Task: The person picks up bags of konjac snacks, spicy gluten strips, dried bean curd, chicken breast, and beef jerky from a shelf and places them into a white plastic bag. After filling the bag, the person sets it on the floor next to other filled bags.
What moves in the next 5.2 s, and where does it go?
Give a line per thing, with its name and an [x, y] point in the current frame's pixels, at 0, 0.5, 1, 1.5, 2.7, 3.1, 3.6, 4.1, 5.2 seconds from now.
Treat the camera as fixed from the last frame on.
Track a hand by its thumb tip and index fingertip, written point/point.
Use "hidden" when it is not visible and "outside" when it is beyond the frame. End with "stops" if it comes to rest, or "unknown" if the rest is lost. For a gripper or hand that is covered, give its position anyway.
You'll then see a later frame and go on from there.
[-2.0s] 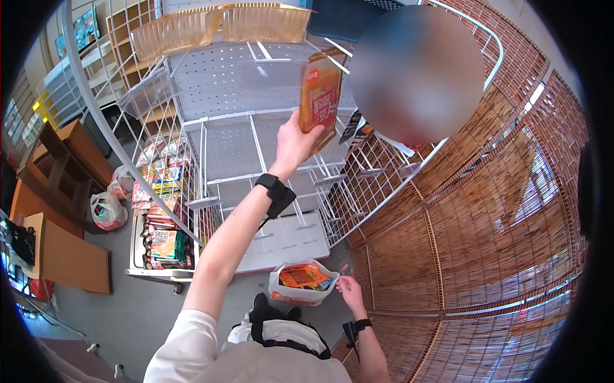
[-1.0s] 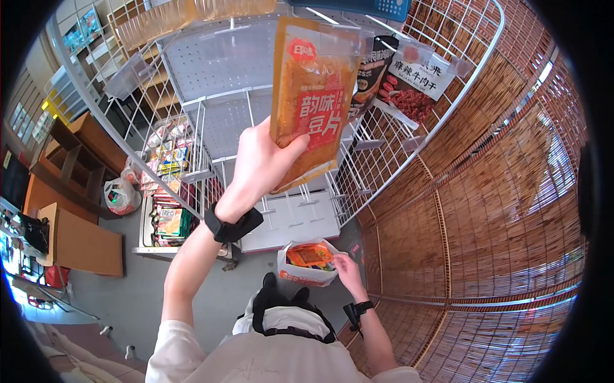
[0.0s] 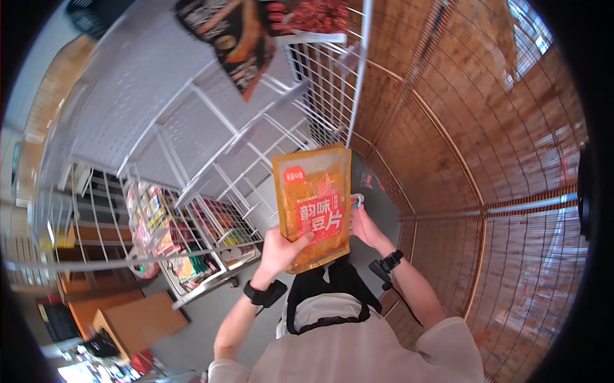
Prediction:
orange dried bean curd packets: [314, 208] [335, 242] [338, 228] [322, 218] [333, 211] stops
white plastic shopping bag: [356, 203] [356, 203] [356, 203] [331, 201] [332, 214] [333, 218] stops
left hand: [311, 236]/[305, 226] [329, 235]/[326, 239] [305, 226]/[292, 220] [304, 224]/[304, 228] [301, 227]/[302, 230] [300, 227]/[301, 230] [300, 227]/[301, 230] [301, 230]/[301, 229] [236, 73]/[171, 59]
right hand: [355, 209]/[338, 211] [346, 246]/[352, 233] [344, 226]/[344, 223] [324, 215]/[323, 216] [350, 212]/[349, 211] [356, 217]/[363, 210] [356, 209]/[364, 195] [349, 226]/[350, 223] [351, 192]/[352, 184]

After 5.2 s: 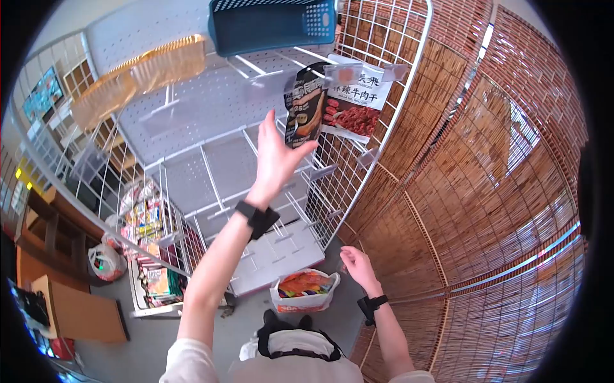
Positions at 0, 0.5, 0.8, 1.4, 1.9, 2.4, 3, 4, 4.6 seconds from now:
black chicken breast packets: [306, 105] [310, 101] [313, 114] [320, 119] [321, 126] [333, 147] [348, 233] [317, 288] [308, 288]
left hand: [310, 144]/[271, 111] [311, 123]/[291, 110] [311, 128]/[289, 113] [315, 124]/[298, 111] [317, 132]/[298, 118] [325, 165]/[306, 139] [335, 253]/[332, 227] [277, 276]/[265, 267] [282, 279]/[283, 283]
right hand: [343, 256]/[344, 250] [353, 276]/[353, 270] [359, 265]/[359, 258] [359, 159]/[360, 147] [349, 131]/[344, 121] [342, 171]/[348, 151] [347, 254]/[355, 229] [319, 288]/[318, 289] [310, 284]/[308, 287]

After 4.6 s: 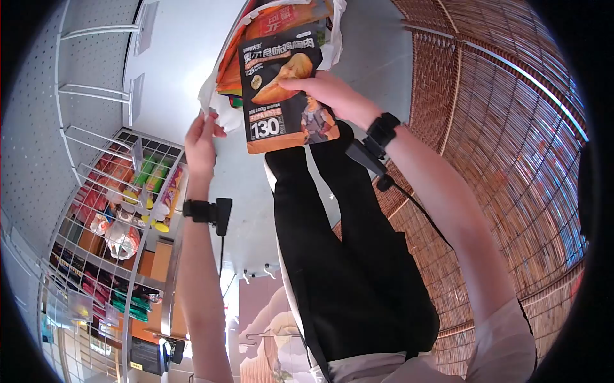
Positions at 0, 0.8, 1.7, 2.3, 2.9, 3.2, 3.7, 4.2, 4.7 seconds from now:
black chicken breast packets: [285, 88] [246, 87] [265, 63] [270, 65] [270, 61] [274, 60] [264, 62] stops
white plastic shopping bag: [264, 53] [267, 66] [264, 67] [271, 73] [274, 75] [277, 71] [270, 72] [270, 70] [282, 67]
left hand: [209, 116]/[218, 117] [199, 118]/[208, 114] [253, 125]/[248, 116] [270, 127]/[273, 125] [273, 119]/[274, 113] [270, 123]/[270, 118] [200, 126]/[188, 124] [199, 125]/[191, 119] [258, 257]/[249, 240]
right hand: [281, 86]/[283, 86] [236, 92]/[256, 84] [286, 47]/[282, 53] [295, 41]/[293, 44] [309, 29]/[323, 32] [330, 32]/[343, 38] [340, 15]/outside [334, 48]/[336, 36] [335, 222]/[336, 209]

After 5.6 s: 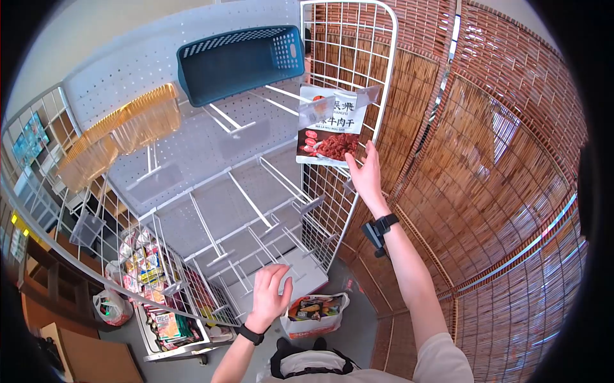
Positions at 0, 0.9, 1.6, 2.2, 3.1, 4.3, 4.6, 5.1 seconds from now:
white and red beef jerky packet: [330, 127] [327, 130] [350, 143] [309, 243] [241, 303] [230, 300] [240, 297] [264, 290]
white and red beef jerky packet: hidden hidden [306, 122] [306, 122] [329, 126] [321, 131] [334, 136] [340, 195]
left hand: [288, 280]/[287, 269] [284, 281]/[286, 274] [285, 271]/[285, 265] [312, 273]/[307, 266] [247, 320]/[238, 314] [237, 319]/[229, 316] [247, 318]/[238, 314] [266, 310]/[262, 307]
right hand: [349, 154]/[368, 142] [339, 142]/[340, 142] [372, 153]/[365, 150] [339, 249]/[332, 249] [339, 148]/[357, 134] [323, 153]/[325, 147] [342, 160]/[342, 150] [357, 224]/[354, 213]

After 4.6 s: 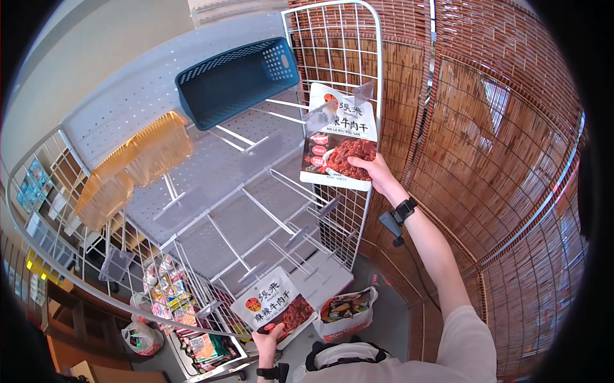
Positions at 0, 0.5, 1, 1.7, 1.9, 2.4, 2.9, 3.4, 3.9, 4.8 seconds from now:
white and red beef jerky packet: [273, 306] [295, 296] [311, 292] [362, 321] [359, 321] [345, 307] [342, 311] [345, 308] [349, 300] hidden
white and red beef jerky packet: [340, 137] [350, 192] [344, 280] [348, 343] [344, 345] [338, 321] [340, 323] [346, 318] [327, 316] [332, 359]
left hand: [283, 326]/[273, 323] [301, 315]/[296, 312] [324, 306]/[325, 309] [341, 326]/[332, 329] [325, 319]/[314, 313] [327, 315]/[325, 318] [331, 318]/[329, 320] [323, 313]/[324, 315] [329, 312]/[330, 312] [331, 318]/[330, 322]
right hand: [350, 159]/[348, 149] [375, 216]/[370, 207] [366, 294]/[361, 287] [366, 325]/[364, 323] [364, 322]/[362, 321] [349, 310]/[348, 311] [345, 313]/[347, 317] [355, 310]/[357, 313] [335, 311]/[338, 311] [363, 305]/[365, 311]

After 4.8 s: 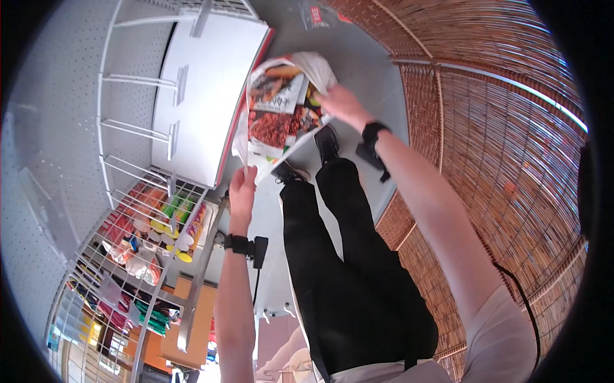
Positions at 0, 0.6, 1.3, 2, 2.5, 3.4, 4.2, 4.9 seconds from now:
white plastic shopping bag: [284, 110] [343, 313] [288, 379] [258, 369] [219, 364] [145, 326] [141, 301] [143, 295]
left hand: [254, 167]/[257, 172] [272, 285]/[267, 275] [291, 366]/[288, 351] [263, 365]/[264, 357] [228, 360]/[229, 355] [160, 326]/[163, 325] [155, 303]/[157, 302] [158, 294]/[156, 293]
right hand: [316, 95]/[328, 106] [382, 275]/[390, 256] [321, 382]/[330, 368] [276, 367]/[280, 360] [228, 363]/[231, 357] [158, 326]/[158, 320] [151, 302]/[151, 298] [152, 295]/[149, 289]

